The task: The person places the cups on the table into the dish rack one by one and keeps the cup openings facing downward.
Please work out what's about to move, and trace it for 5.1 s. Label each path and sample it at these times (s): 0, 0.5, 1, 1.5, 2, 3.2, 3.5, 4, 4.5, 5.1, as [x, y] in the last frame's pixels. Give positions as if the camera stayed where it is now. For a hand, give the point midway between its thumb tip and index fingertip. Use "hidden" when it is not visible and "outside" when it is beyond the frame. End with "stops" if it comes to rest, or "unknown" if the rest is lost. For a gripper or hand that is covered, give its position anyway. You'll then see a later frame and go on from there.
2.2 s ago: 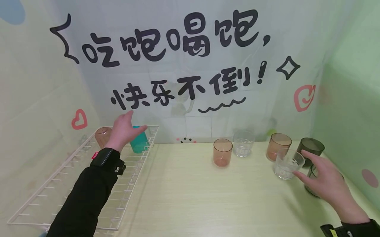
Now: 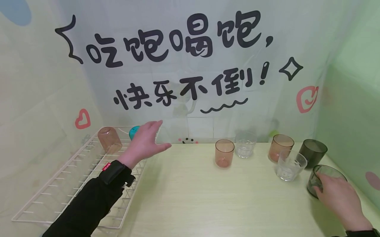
smoky gray translucent cup: [324, 180] [324, 180] [330, 179] [325, 167] [316, 157] [274, 152] [265, 149] [249, 147] [236, 148] [228, 149]
left hand: [165, 132] [173, 137] [179, 140] [184, 143] [187, 145] [193, 145] [197, 146] [202, 146] [208, 146] [212, 147]
right hand: [309, 180] [311, 184] [317, 183] [315, 176] [305, 166] [269, 157] [261, 156] [246, 153] [237, 153] [232, 154]

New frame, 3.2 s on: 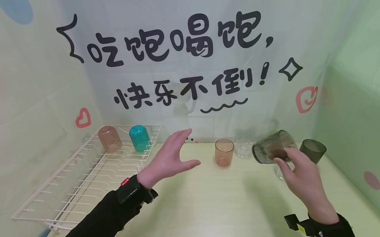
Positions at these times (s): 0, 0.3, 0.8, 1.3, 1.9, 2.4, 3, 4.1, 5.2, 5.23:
smoky gray translucent cup: [274, 147] [265, 146] [249, 143] [237, 144] [230, 145] [228, 145] [225, 146] [217, 144] [193, 133] [192, 132]
left hand: [193, 144] [197, 145] [202, 145] [208, 146] [212, 147] [214, 146] [213, 146] [205, 144] [181, 133] [180, 132]
right hand: [269, 157] [261, 155] [246, 153] [237, 152] [232, 154] [230, 154] [228, 155] [237, 152] [248, 155] [249, 155]

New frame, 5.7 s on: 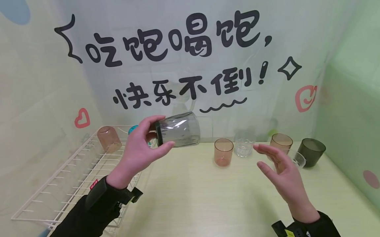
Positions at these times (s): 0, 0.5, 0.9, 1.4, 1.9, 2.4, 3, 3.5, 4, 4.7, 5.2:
smoky gray translucent cup: [178, 130] [165, 129] [154, 129] [144, 131] [134, 134] [126, 138] [117, 146] [110, 152] [106, 155] [100, 157] [101, 157]
left hand: [167, 131] [155, 128] [145, 129] [137, 130] [130, 132] [123, 134] [116, 141] [110, 146] [107, 151] [100, 152] [102, 151]
right hand: [254, 154] [258, 156] [261, 157] [265, 159] [267, 161] [267, 164] [268, 165] [273, 166] [275, 167] [278, 168] [280, 163]

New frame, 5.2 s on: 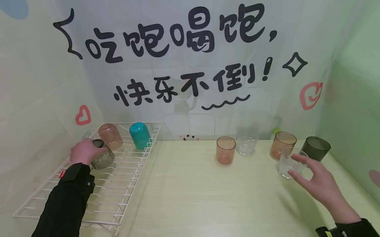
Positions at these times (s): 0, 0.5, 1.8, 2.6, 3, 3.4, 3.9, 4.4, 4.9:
left hand: [103, 149] [103, 147] [103, 141] [107, 137] [114, 139] [119, 138] [124, 142] [129, 140] [140, 139]

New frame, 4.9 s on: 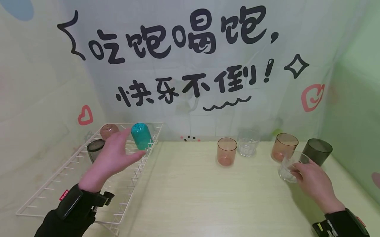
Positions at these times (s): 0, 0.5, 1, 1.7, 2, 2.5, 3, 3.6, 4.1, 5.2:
clear glass cup: [293, 167] [289, 165] [278, 160] [263, 154] [255, 152] [247, 146] [240, 143] [231, 142] [230, 139] [222, 144]
left hand: [141, 139] [148, 138] [155, 139] [165, 139] [171, 140] [181, 142] [186, 144] [194, 145] [205, 143] [211, 145]
right hand: [285, 170] [282, 168] [275, 165] [261, 161] [256, 157] [247, 152] [240, 150] [233, 149] [233, 146] [227, 152]

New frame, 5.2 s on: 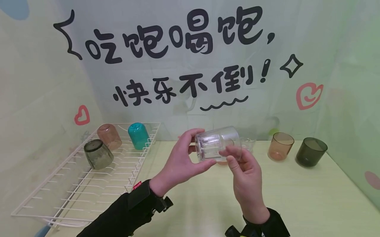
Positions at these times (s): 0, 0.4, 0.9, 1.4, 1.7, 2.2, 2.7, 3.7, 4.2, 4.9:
clear glass cup: [218, 144] [218, 145] [215, 144] [210, 142] [204, 140] [191, 137] [178, 135] [152, 128] [143, 130] [131, 133]
left hand: [207, 145] [207, 145] [205, 144] [199, 142] [193, 141] [181, 138] [169, 135] [144, 128] [136, 129] [127, 130]
right hand: [223, 152] [224, 152] [227, 150] [233, 148] [236, 148] [244, 149] [254, 150] [261, 151] [264, 152] [270, 154]

